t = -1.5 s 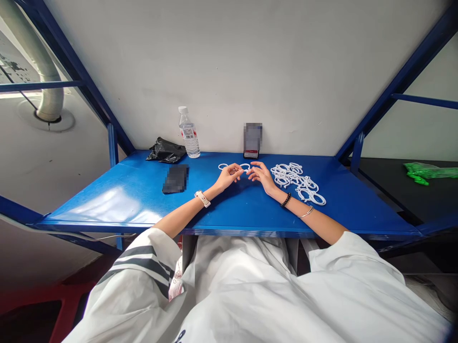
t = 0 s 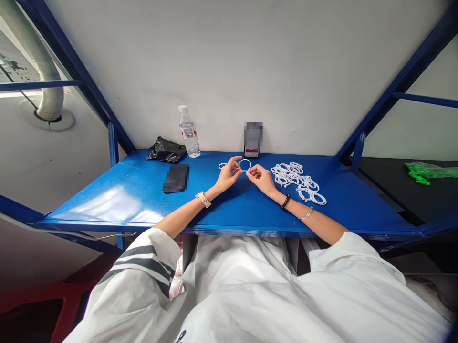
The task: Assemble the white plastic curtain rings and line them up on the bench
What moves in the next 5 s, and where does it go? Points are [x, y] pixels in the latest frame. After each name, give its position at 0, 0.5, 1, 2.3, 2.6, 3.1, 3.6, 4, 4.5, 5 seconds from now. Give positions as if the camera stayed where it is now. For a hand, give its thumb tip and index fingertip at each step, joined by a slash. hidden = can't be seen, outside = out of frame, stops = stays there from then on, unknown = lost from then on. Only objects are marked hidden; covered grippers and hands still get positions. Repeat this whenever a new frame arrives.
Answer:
left hand: [245, 170]/[243, 159] [245, 171]/[244, 161] [247, 170]/[245, 162] [241, 162]/[238, 174] [241, 162]/[238, 174] [241, 161]/[240, 172] [240, 161]/[239, 171] [240, 161]/[238, 172] [241, 162]/[241, 171] [250, 175]/[247, 163]

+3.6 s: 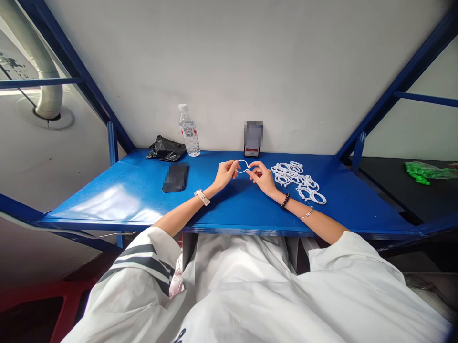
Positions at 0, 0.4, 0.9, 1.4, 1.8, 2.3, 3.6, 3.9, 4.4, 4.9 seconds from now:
left hand: [240, 160]/[239, 170] [240, 160]/[238, 171] [241, 161]/[241, 170] [250, 175]/[247, 162] [250, 175]/[246, 163] [249, 173]/[246, 161] [250, 173]/[246, 166] [247, 169]/[245, 168] [244, 165]/[240, 181] [242, 162]/[238, 178]

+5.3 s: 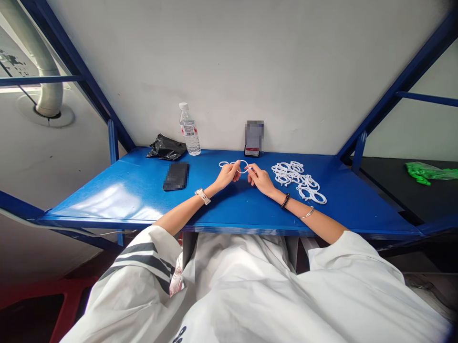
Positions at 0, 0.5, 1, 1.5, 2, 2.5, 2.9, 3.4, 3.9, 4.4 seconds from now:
left hand: [241, 160]/[239, 174] [250, 173]/[247, 162] [250, 173]/[246, 164] [251, 173]/[246, 167] [249, 168]/[243, 173] [245, 163]/[239, 178] [243, 161]/[237, 179] [244, 161]/[239, 177] [250, 170]/[244, 172] [250, 174]/[241, 172]
right hand: [247, 169]/[244, 171] [250, 167]/[246, 172] [249, 168]/[249, 176] [248, 169]/[250, 178] [246, 171]/[246, 173] [246, 171]/[246, 175] [246, 170]/[245, 173] [248, 169]/[247, 176] stops

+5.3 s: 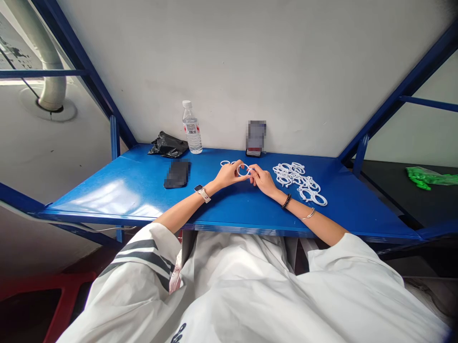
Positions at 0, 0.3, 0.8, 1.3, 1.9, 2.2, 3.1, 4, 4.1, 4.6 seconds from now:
left hand: [250, 176]/[244, 170] [249, 177]/[244, 171] [250, 174]/[244, 173] [248, 168]/[241, 184] [246, 164]/[241, 184] [245, 161]/[240, 183] [244, 160]/[242, 180] stops
right hand: [249, 169]/[246, 171] [249, 169]/[247, 175] [249, 169]/[248, 176] [249, 169]/[251, 180] [249, 169]/[246, 173] stops

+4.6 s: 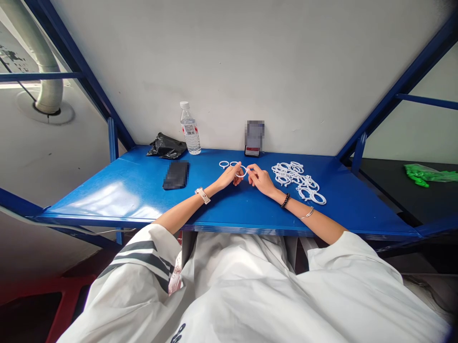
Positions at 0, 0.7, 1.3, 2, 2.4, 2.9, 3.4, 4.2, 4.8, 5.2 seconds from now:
left hand: [242, 160]/[241, 179] [241, 160]/[241, 180] [240, 159]/[241, 180] [240, 160]/[240, 180] [240, 160]/[240, 179] [241, 160]/[241, 180] [243, 163]/[243, 178] [249, 171]/[246, 173] stops

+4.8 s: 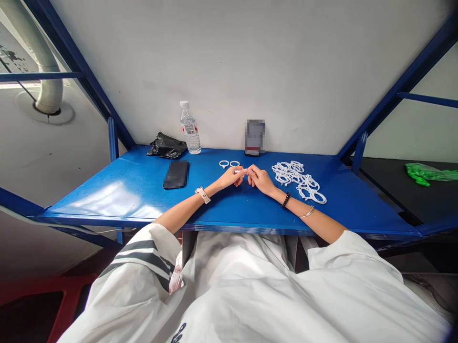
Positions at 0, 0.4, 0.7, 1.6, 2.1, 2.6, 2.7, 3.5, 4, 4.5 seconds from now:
left hand: [250, 169]/[243, 177] [249, 167]/[242, 179] [249, 167]/[243, 180] [249, 166]/[245, 178] [249, 166]/[244, 176] [249, 167]/[243, 175] [248, 167]/[244, 174] [250, 173]/[245, 166] stops
right hand: [247, 169]/[248, 176] [247, 170]/[249, 177] [247, 169]/[250, 178] [247, 171]/[249, 176] [247, 171]/[248, 177] [247, 170]/[249, 177] [247, 170]/[249, 177] [250, 166]/[249, 166] stops

